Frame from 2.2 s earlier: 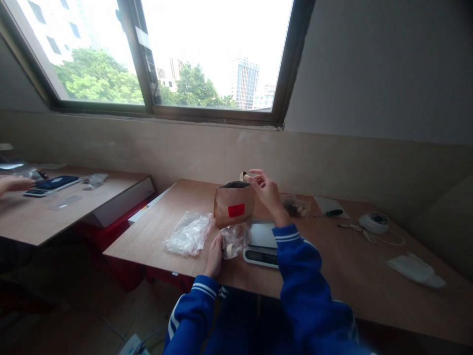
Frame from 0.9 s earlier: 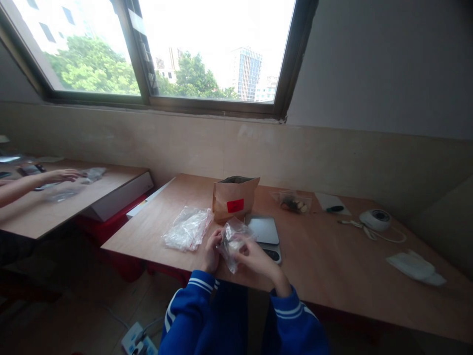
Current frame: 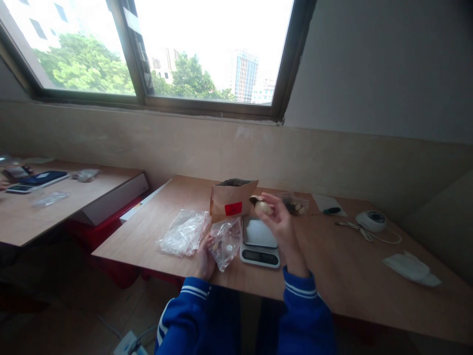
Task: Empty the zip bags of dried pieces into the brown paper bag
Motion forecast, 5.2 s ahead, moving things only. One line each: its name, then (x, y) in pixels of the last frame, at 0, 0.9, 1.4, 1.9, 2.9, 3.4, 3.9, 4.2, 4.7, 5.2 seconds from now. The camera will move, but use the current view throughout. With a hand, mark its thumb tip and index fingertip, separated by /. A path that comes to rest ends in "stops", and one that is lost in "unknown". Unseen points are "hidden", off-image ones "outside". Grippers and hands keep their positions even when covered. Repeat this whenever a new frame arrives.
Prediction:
clear zip bag: (225, 243) (224, 241) (222, 244) (224, 243) (220, 238) (229, 244) (221, 247) (214, 246) (191, 235) (188, 230)
left hand: (215, 238)/(216, 233) (214, 238)/(214, 234) (214, 237)/(215, 232) (214, 236)/(216, 231) (209, 237)/(212, 234) (220, 239)/(221, 232) (208, 231)/(207, 229) (206, 227)/(205, 229) (181, 212)/(178, 213) (184, 208)/(173, 202)
right hand: (257, 211)/(259, 197) (236, 190)/(233, 182) (228, 241)/(222, 241) (236, 232)/(232, 231) (250, 199)/(245, 191) (235, 228)/(237, 221) (231, 229)/(231, 221) (213, 250)/(220, 237) (214, 245)/(214, 240) (232, 225)/(229, 221)

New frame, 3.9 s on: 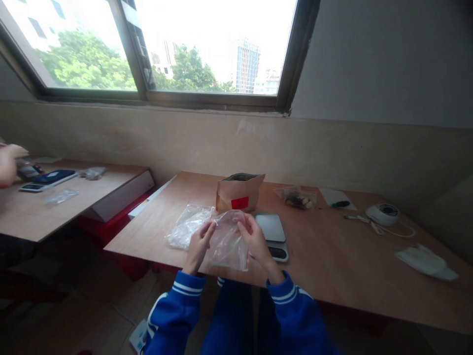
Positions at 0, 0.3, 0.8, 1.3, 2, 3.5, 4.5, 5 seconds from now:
clear zip bag: (228, 242) (221, 241) (198, 230) (195, 226) stops
left hand: (215, 226)/(213, 224) (213, 222)/(211, 224) (187, 208)/(184, 208) (190, 203)/(178, 198) (192, 220)/(189, 211) (228, 239)/(229, 233) stops
right hand: (238, 223)/(237, 216) (220, 245)/(227, 232) (221, 240)/(221, 235) (238, 220)/(235, 216) (223, 211)/(219, 201) (295, 206)/(294, 199) (296, 211)/(294, 209) (301, 206)/(299, 204)

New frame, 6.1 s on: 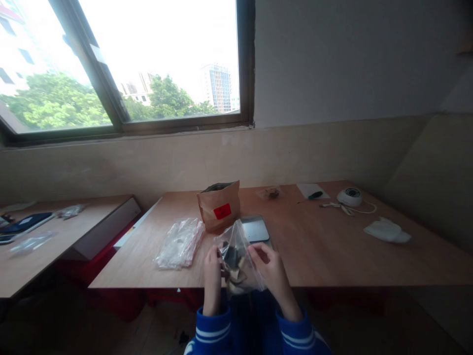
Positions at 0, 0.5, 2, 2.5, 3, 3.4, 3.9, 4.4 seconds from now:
clear zip bag: (238, 262) (237, 242) (240, 254) (220, 234) stops
pale and dark dried pieces: hidden hidden hidden hidden (224, 238) (227, 227) (222, 176) (218, 188)
right hand: (250, 246)/(247, 253) (236, 254)/(240, 264) (252, 252)/(254, 239) (226, 240)/(223, 232) (224, 243)/(220, 238) (229, 229)/(226, 223) (223, 181)/(224, 175) (219, 192)/(215, 186)

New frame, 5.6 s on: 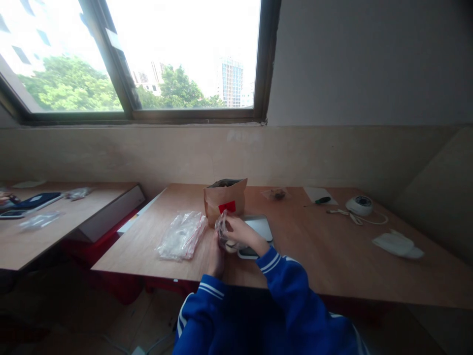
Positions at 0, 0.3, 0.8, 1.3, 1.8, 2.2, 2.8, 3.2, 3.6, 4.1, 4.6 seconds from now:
dark dried piece: hidden (229, 227) (230, 174) hidden hidden hidden hidden hidden hidden hidden hidden
pale and dark dried pieces: hidden hidden hidden (232, 247) (230, 243) (229, 244) (228, 245) (230, 240) (240, 204) (228, 183) (227, 181)
right hand: (223, 231)/(218, 225) (226, 235)/(225, 228) (229, 178)/(230, 171) (234, 222)/(230, 222) (238, 248)/(222, 233) (233, 250)/(224, 233) (226, 257)/(217, 237) (227, 249)/(224, 237) (241, 206)/(242, 198) (226, 187)/(222, 180) (226, 185)/(226, 179)

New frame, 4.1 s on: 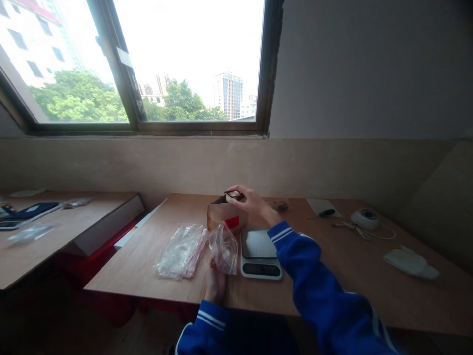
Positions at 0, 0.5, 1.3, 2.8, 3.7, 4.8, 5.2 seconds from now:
clear zip bag: (223, 248) (224, 248) (222, 249) (222, 243) (231, 231) (218, 243) (197, 262)
left hand: (216, 252)/(220, 249) (216, 250)/(221, 248) (216, 249)/(222, 246) (214, 252)/(216, 250) (223, 245)/(223, 237) (194, 226)/(204, 229) (192, 252)/(191, 247)
right hand: (231, 200)/(227, 192) (230, 198)/(231, 191) (234, 185)/(234, 188) (240, 183)/(235, 187) (235, 210)/(235, 213) (232, 219)/(228, 231) (267, 204)/(263, 207)

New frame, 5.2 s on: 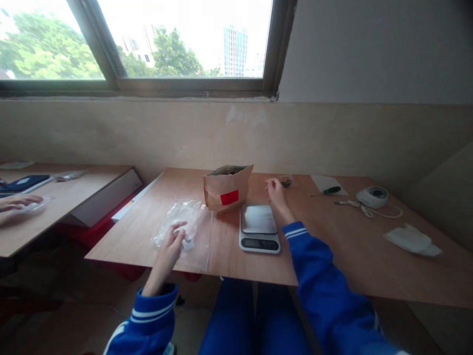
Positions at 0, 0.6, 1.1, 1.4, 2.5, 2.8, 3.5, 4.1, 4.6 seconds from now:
clear zip bag: (192, 238) (178, 218) (180, 225) stops
clear zip bag: (284, 182) (278, 183) (290, 192) (306, 220) (252, 230) (257, 233) (253, 243) (276, 263) (262, 253)
left hand: (186, 229)/(186, 223) (167, 203)/(169, 201) (187, 227)/(193, 222) (193, 218)/(198, 214) (254, 249)/(256, 244) (258, 253)/(262, 244) (254, 251)/(258, 259) (250, 256)/(247, 273) (244, 249)/(248, 242)
right hand: (268, 179)/(264, 183) (276, 187)/(276, 182) (288, 183)/(291, 184) (319, 212)/(320, 213) (259, 244)/(255, 241) (266, 243)/(260, 238) (257, 253)/(254, 255) (295, 243)/(292, 246) (281, 242)/(277, 240)

